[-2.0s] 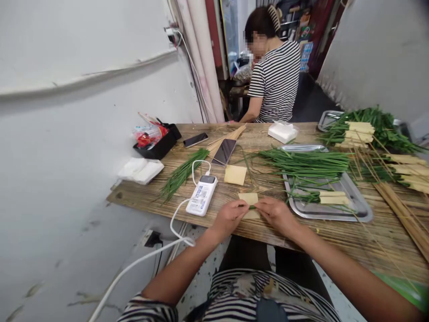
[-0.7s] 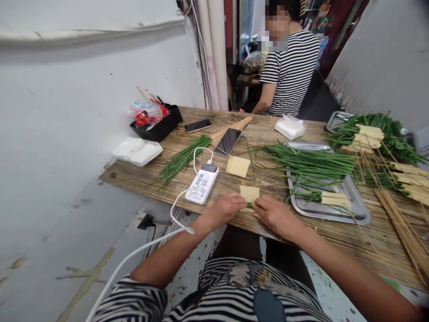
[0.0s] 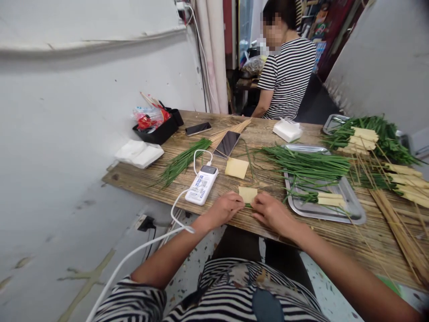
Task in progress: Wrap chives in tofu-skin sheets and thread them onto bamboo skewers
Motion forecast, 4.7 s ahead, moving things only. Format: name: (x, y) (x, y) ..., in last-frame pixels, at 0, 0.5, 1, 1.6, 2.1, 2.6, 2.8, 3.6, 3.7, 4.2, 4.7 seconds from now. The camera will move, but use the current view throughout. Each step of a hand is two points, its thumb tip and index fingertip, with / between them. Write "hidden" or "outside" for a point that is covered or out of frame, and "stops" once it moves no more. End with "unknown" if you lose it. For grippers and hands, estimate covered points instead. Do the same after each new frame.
right hand: (252, 211)/(254, 214) (252, 207)/(250, 211) (253, 206)/(252, 212) (254, 206)/(252, 212) (252, 209)/(250, 205) (248, 207)/(250, 214) (248, 206)/(250, 215) (250, 211)/(248, 207) (251, 212)/(248, 210) (249, 207)/(251, 213) (250, 206)/(252, 213)

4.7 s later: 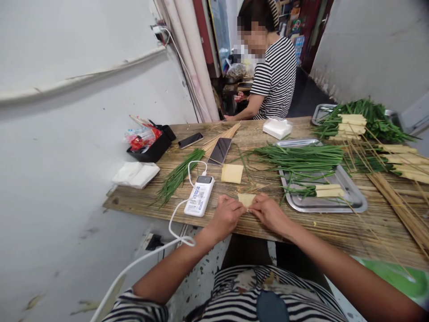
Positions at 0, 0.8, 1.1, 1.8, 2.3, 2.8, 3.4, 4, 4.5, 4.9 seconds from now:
left hand: (242, 210)/(247, 211) (242, 211)/(246, 210) (241, 211)/(245, 210) (244, 209)/(245, 212) (245, 211)/(250, 210) (246, 206)/(247, 210) (244, 205)/(247, 206) (243, 206)/(247, 205) (243, 203)/(247, 201) (244, 203)/(249, 201)
right hand: (249, 210)/(252, 217) (249, 212)/(251, 215) (250, 213)/(251, 216) (250, 210)/(254, 215) (248, 206)/(253, 215) (250, 209)/(251, 212) (251, 206)/(252, 209) (250, 204)/(253, 210) (249, 201)/(251, 206) (250, 202)/(251, 204)

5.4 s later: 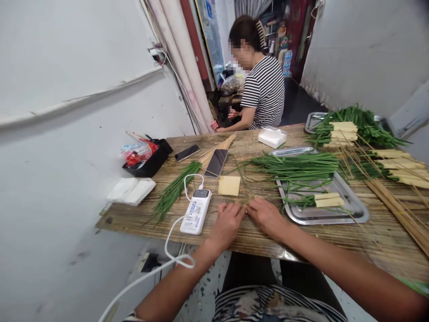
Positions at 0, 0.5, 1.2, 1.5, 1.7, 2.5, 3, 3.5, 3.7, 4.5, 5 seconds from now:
bamboo skewer with tofu-chive rolls: (328, 199) (328, 199) (328, 199) (327, 199) (335, 200) (261, 226) (261, 227) (260, 226) (260, 225) (258, 225) (257, 225)
left hand: (242, 214)/(247, 209) (244, 210)/(246, 208) (245, 210)/(250, 209) stops
right hand: (247, 212)/(249, 215) (249, 210)/(250, 212) (293, 209)/(291, 203) (364, 228)/(359, 216) (378, 235)/(365, 221) (298, 259)/(281, 243) (297, 256)/(280, 241) (295, 254)/(279, 241) (295, 253)/(279, 240) (292, 256)/(276, 237) (291, 254)/(274, 236)

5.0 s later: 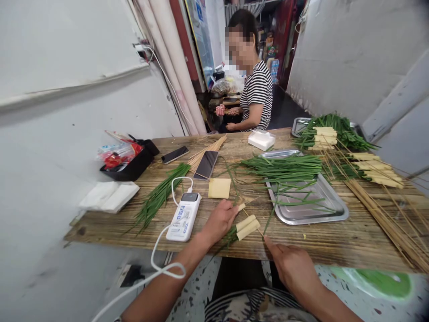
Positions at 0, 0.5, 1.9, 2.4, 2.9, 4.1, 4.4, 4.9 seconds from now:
tofu-skin sheet with chive filling: (240, 207) (239, 208) (235, 207) (299, 186) (310, 190) stops
bamboo skewer with tofu-chive rolls: (247, 227) (245, 223) (241, 215) (305, 192) (314, 196) (310, 194) stops
square tofu-skin sheet: (219, 188) (219, 188) (219, 188) (219, 188) (219, 188) (217, 185) (224, 178) (236, 217)
left hand: (239, 212)/(240, 215) (239, 210)/(241, 213) (239, 213)/(241, 220) (237, 217)/(241, 209) (235, 219)/(240, 213) (236, 222)/(240, 224) (233, 220)/(240, 217) (223, 233)/(228, 222)
right hand: (281, 255)/(265, 238) (277, 247)/(262, 231) (271, 243)/(260, 228) (335, 224)/(323, 213) (334, 208)/(328, 203) (221, 186)/(221, 189) (221, 168)/(227, 175) (240, 232)/(242, 233)

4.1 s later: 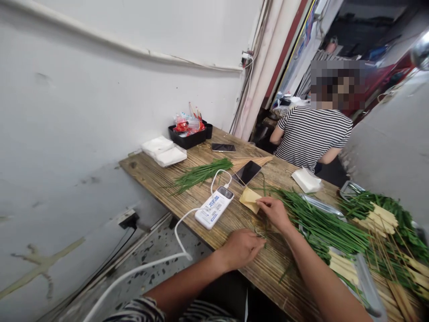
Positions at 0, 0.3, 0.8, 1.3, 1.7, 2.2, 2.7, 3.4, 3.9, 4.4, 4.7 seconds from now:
square tofu-skin sheet: (251, 198) (262, 196) (262, 240) (269, 244) (266, 242) (266, 241) (266, 241) (266, 242) (269, 244) (270, 246) (279, 255)
small bunch of green chives: hidden hidden hidden hidden hidden hidden hidden hidden (352, 224) (367, 220) (394, 224)
left hand: (264, 245)/(263, 249) (262, 242)/(266, 243) (248, 248)/(257, 241) (258, 266)/(271, 264) (251, 258)/(263, 258) (248, 257)/(261, 254) (249, 258)/(261, 254) (248, 259)/(261, 255) (249, 260)/(263, 255) (250, 262)/(265, 255) (261, 256)/(279, 252)
right hand: (258, 202)/(255, 203) (270, 188)/(267, 196) (263, 257)/(260, 259) (277, 254)/(274, 251) (338, 246)/(335, 252) (362, 240)/(358, 235) (357, 238)/(355, 240) (353, 239)/(355, 231) (379, 239)/(369, 237) (404, 243)/(393, 241) outside/(423, 242)

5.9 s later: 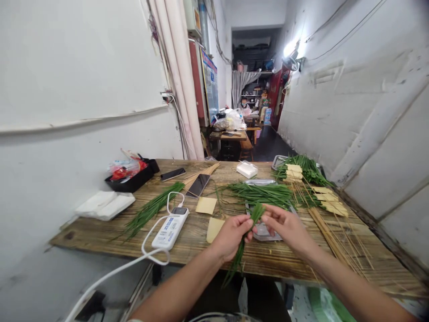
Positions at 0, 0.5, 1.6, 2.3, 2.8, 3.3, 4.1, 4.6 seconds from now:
small bunch of green chives: (245, 236) (243, 234) (228, 239) (240, 231) (242, 214) (243, 210) (235, 230) (235, 215)
left hand: (260, 221)/(257, 229) (256, 222)/(255, 229) (242, 227)/(239, 239) (240, 232)/(238, 241) (240, 217)/(239, 227) (243, 207)/(248, 218) (244, 224)/(237, 235) (236, 222)/(238, 227)
right hand: (262, 217)/(258, 207) (256, 214)/(259, 223) (245, 231)/(235, 224) (246, 229)/(250, 232) (244, 213)/(249, 221) (244, 204)/(243, 203) (246, 222)/(245, 229) (248, 208)/(246, 212)

